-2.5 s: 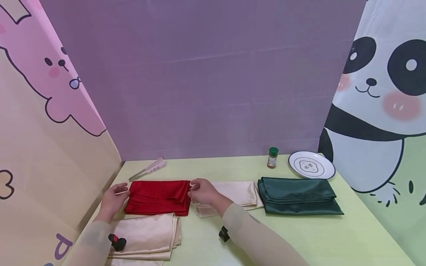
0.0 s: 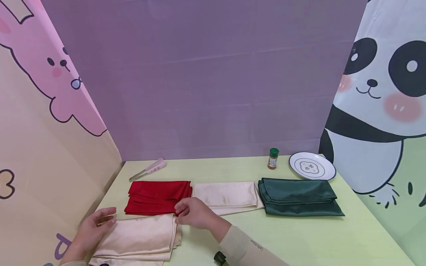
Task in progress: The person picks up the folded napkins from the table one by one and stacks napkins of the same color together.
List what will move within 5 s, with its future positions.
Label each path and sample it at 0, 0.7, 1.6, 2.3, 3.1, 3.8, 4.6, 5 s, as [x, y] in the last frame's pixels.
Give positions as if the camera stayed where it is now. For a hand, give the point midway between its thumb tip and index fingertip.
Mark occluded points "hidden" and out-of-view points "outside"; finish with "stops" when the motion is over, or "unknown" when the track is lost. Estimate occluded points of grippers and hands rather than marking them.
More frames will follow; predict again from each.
folded cream satin napkin: [140, 239] [140, 239] [140, 240] [145, 241] [151, 235] [154, 234] [157, 230] [160, 227]
left hand: [129, 211] [132, 217] [133, 217] [136, 216] [138, 217] [140, 215] [142, 212] [143, 210]
right hand: [186, 212] [186, 214] [187, 217] [189, 222] [194, 211] [196, 208] [198, 204] [198, 199]

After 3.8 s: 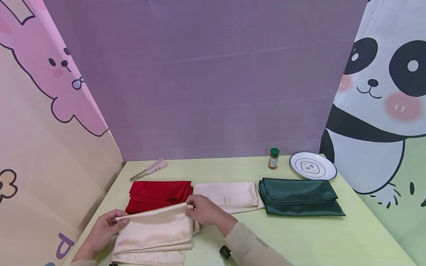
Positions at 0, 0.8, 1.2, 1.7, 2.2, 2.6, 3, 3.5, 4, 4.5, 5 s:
folded cream satin napkin: [155, 233] [158, 230] [161, 227] [163, 220] [169, 209] [180, 200] [189, 193] [200, 187] [210, 183] [216, 182] [219, 185]
left hand: [141, 215] [143, 212] [144, 209] [145, 203] [151, 191] [161, 180] [168, 175] [178, 166] [188, 162] [194, 164] [198, 167]
right hand: [196, 208] [199, 204] [199, 199] [202, 193] [210, 184] [221, 177] [230, 171] [241, 164] [250, 159] [255, 157] [256, 158]

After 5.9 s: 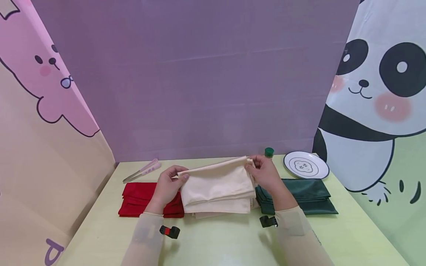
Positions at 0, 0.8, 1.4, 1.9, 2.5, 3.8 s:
folded cream satin napkin: [217, 188] [220, 193] [220, 197] stops
left hand: [198, 172] [202, 178] [202, 180] stops
right hand: [252, 163] [253, 169] [253, 173] [254, 175] stops

